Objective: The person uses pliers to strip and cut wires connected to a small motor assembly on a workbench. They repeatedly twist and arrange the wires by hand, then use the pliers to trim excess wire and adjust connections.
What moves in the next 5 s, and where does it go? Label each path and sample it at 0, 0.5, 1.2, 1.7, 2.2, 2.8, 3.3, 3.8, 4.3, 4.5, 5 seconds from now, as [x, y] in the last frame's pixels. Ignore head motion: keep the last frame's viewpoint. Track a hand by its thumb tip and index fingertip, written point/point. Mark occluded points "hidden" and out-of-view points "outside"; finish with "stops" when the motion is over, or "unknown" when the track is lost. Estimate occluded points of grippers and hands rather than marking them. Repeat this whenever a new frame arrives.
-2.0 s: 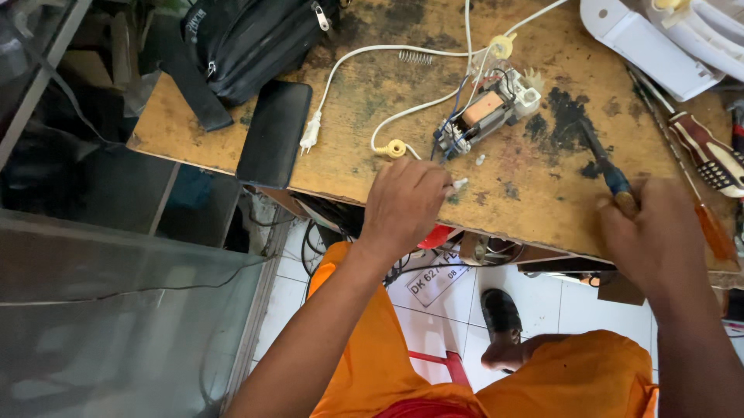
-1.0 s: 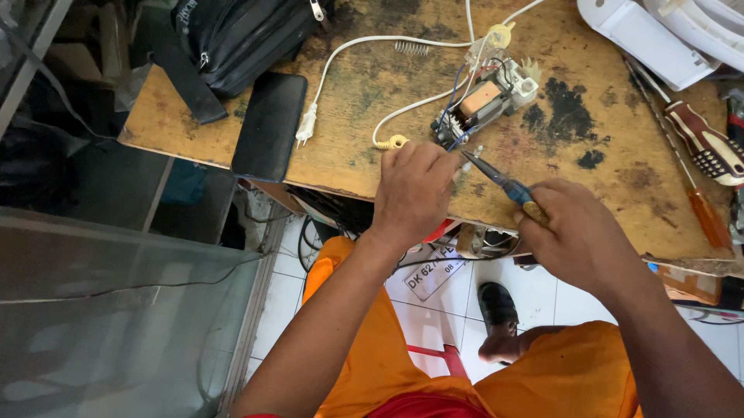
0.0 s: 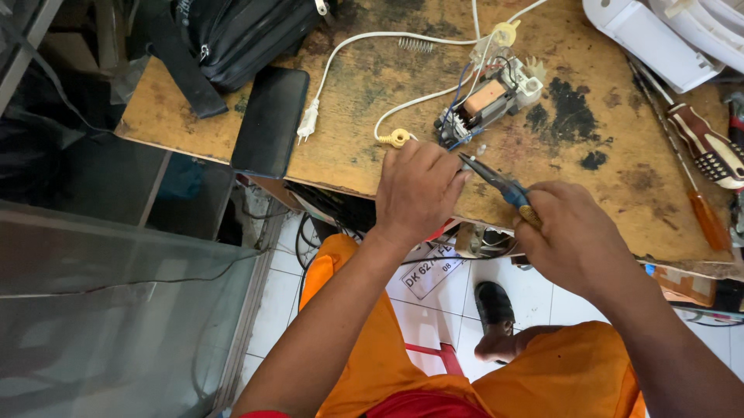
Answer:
blue and yellow needle-nose pliers: [510, 190] [508, 191] [505, 193] [506, 191] [504, 192] [500, 193] [498, 186] stops
left hand: [469, 174]/[452, 174] [468, 174]/[455, 176] [463, 172]/[451, 178] [463, 174]/[451, 179] [461, 175]/[452, 178] [457, 175]/[448, 179] [461, 174]/[442, 185] stops

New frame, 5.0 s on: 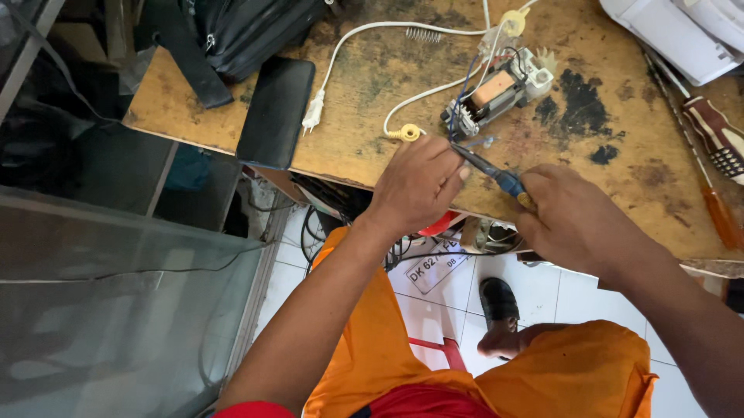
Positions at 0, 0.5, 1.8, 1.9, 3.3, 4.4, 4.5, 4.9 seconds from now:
blue and yellow needle-nose pliers: [506, 180] [509, 182] [508, 181] [507, 180] [506, 181] [527, 170] [524, 172] [518, 179]
right hand: [525, 216]/[532, 215] [523, 218]/[537, 218] [529, 217]/[530, 215] [526, 217]/[534, 218] [523, 214]/[533, 221] [545, 203]/[520, 202] [545, 201]/[517, 207] [537, 204]/[519, 219]

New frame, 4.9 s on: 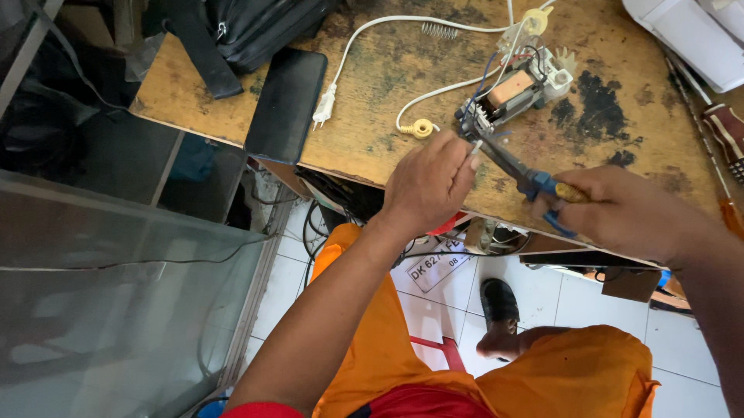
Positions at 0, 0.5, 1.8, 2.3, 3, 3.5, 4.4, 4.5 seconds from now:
blue and yellow needle-nose pliers: [534, 182] [532, 188] [526, 188] stops
right hand: [552, 208]/[532, 224] [552, 219]/[552, 227] [542, 219]/[538, 227] [547, 222]/[539, 227] [548, 221]/[531, 223] [543, 223]/[541, 232] [539, 220]/[534, 229] [541, 221]/[533, 229]

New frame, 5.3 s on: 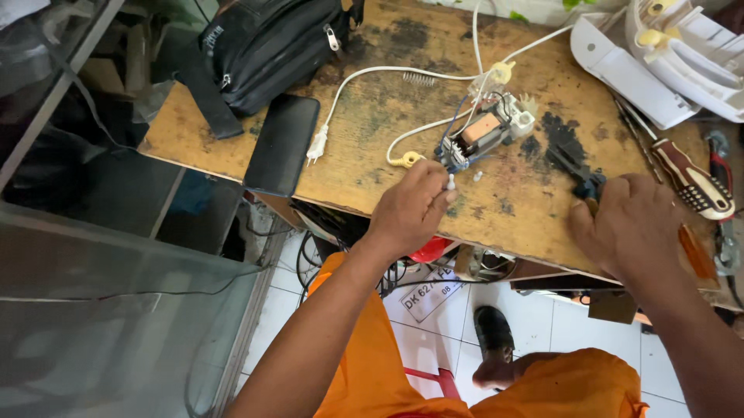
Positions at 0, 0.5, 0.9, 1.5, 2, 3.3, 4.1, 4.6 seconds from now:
blue and yellow needle-nose pliers: [587, 182] [586, 182] [586, 186] [586, 186] [586, 186] [584, 189] [503, 212] [497, 212]
small white wire connector cap: [451, 181] [454, 182] [466, 195] [461, 197] [468, 184] [455, 167] [453, 170] [452, 177]
left hand: [453, 191]/[443, 196] [454, 193]/[448, 197] [459, 206]/[449, 203] [458, 203]/[436, 214] [452, 198]/[457, 191] [444, 178]/[446, 171] [444, 180]/[445, 173] [445, 184]/[446, 178]
right hand: [580, 201]/[612, 200] [560, 207]/[606, 199] [471, 204]/[469, 185] [469, 192]/[467, 192] [485, 181]/[477, 181] [595, 212]/[614, 208] [528, 249]/[515, 251] [521, 247]/[516, 253]

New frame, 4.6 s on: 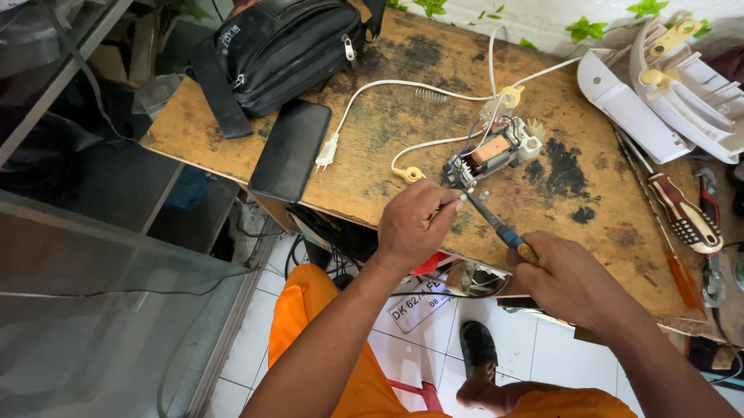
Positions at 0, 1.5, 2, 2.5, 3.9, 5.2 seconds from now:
blue and yellow needle-nose pliers: [506, 233] [501, 238] [500, 234] [498, 236] [496, 231] [491, 229]
left hand: [457, 202]/[457, 196] [453, 205]/[452, 207] [453, 202]/[449, 206] [448, 205]/[451, 205] [451, 204]/[451, 204] [447, 203]/[441, 216]
right hand: [526, 269]/[520, 274] [516, 267]/[520, 275] [517, 267]/[515, 273] [513, 265]/[518, 270] [513, 262]/[513, 270] [504, 255]/[509, 261]

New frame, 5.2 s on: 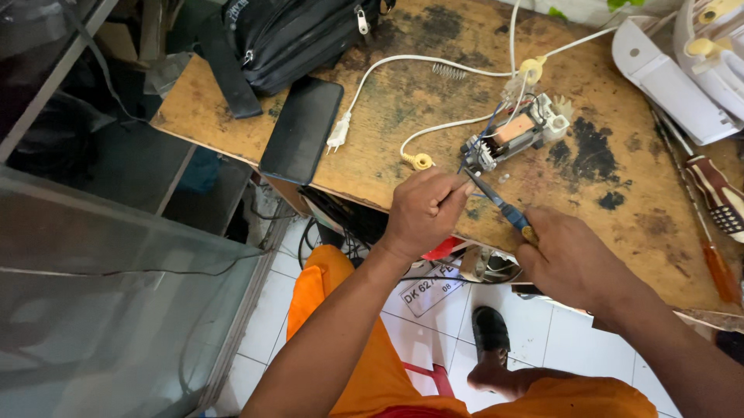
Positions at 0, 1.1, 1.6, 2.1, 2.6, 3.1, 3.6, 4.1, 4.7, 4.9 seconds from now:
blue and yellow needle-nose pliers: [511, 214] [510, 212] [510, 215] [522, 215] [620, 184] [616, 186] [624, 190] stops
white cord and blue motor wire joined at the ends: [466, 182] [464, 183] [464, 183] [469, 184] [484, 193] [492, 204] [493, 207] [487, 198] [478, 181] [482, 179]
small white wire connector cap: hidden hidden hidden [474, 179] [493, 190] [503, 199] [499, 209] [506, 200] hidden hidden
left hand: [466, 186]/[459, 200] [466, 187]/[462, 198] [467, 187]/[460, 199] [468, 188]/[466, 195] [479, 202]/[488, 187] [487, 206]/[487, 205] [492, 212]/[488, 210] [487, 204]/[480, 209] [474, 196]/[478, 182] [476, 192]/[477, 182]
right hand: [525, 242]/[530, 248] [527, 244]/[524, 249] [521, 243]/[526, 245] [533, 251]/[537, 259] [606, 203]/[638, 203] [598, 205]/[624, 181] [507, 211]/[501, 205] [514, 201]/[510, 202] [538, 201]/[544, 190] [551, 198]/[556, 184]

